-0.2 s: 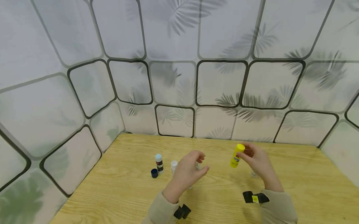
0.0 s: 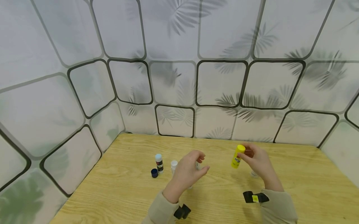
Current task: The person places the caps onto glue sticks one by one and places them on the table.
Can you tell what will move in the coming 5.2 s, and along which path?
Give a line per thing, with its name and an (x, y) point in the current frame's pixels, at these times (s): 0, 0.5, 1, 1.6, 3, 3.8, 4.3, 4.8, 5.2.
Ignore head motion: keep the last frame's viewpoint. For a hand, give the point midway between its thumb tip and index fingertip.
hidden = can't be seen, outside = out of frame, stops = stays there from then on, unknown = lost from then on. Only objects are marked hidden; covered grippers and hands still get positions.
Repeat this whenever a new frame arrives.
yellow glue stick: (238, 156) (239, 159) (239, 161) (238, 162) (239, 164) stops
left hand: (207, 162) (207, 162) (207, 162) (207, 162) (208, 162) (206, 162) (196, 163) (191, 168) (191, 175)
right hand: (238, 149) (239, 151) (239, 154) (238, 155) (238, 155) (236, 151) (234, 155) (234, 159) (234, 160)

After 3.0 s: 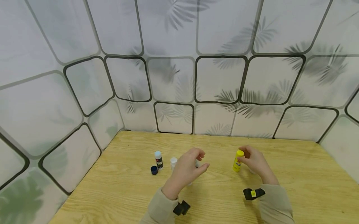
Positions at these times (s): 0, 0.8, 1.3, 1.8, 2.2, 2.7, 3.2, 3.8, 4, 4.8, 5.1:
dark blue glue stick: hidden (188, 179) (188, 179) (188, 179) (188, 175) (188, 175) (188, 175) (192, 170) (192, 166) (196, 161) (197, 158)
left hand: (207, 160) (205, 160) (195, 160) (191, 165) (190, 172) (190, 175) (191, 175) (193, 169) (196, 167) (199, 161) (199, 160)
right hand: (237, 152) (235, 148) (233, 152) (234, 156) (233, 157) stops

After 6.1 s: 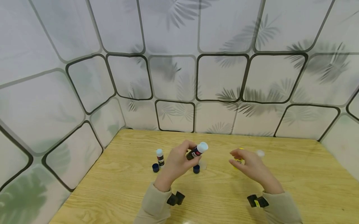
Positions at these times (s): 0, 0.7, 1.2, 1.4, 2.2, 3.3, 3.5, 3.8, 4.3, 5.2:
dark blue cap: (196, 169) (196, 169) (196, 169) (196, 169) (195, 168) (195, 177) (195, 174) (196, 169) (201, 160) (212, 153)
left hand: (199, 153) (195, 151) (193, 149) (192, 149) (192, 149) (194, 151) (194, 151) (195, 151) (195, 152) (198, 154)
right hand: (229, 157) (214, 156) (197, 155) (195, 158) (193, 169) (195, 178) (193, 174) (194, 169) (198, 159) (208, 154)

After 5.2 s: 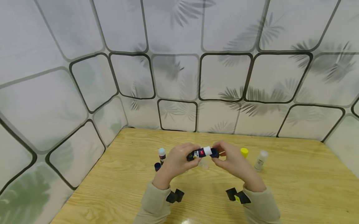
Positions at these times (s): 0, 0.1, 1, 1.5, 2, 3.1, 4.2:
dark blue glue stick: (199, 154) (199, 154) (201, 156) (201, 157) (202, 157) (203, 156) (207, 159)
left hand: (201, 154) (201, 154) (202, 156) (204, 157) (204, 158) (206, 156) (210, 160)

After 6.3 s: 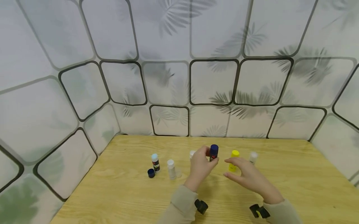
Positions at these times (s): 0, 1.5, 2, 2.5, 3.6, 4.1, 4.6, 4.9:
dark blue glue stick: (213, 156) (214, 164) stops
left hand: (215, 156) (215, 162) (216, 162) (217, 161) (212, 156) (199, 149) (194, 157) (194, 160)

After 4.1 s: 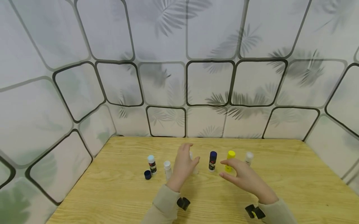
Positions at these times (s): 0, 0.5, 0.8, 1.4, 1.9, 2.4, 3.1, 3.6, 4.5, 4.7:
left hand: (196, 150) (191, 157) (191, 160) (193, 155) (197, 159) (191, 159) stops
right hand: (219, 168) (218, 169) (218, 169) (217, 169) (219, 169) (210, 166) (192, 161) (192, 164) (195, 176) (195, 172)

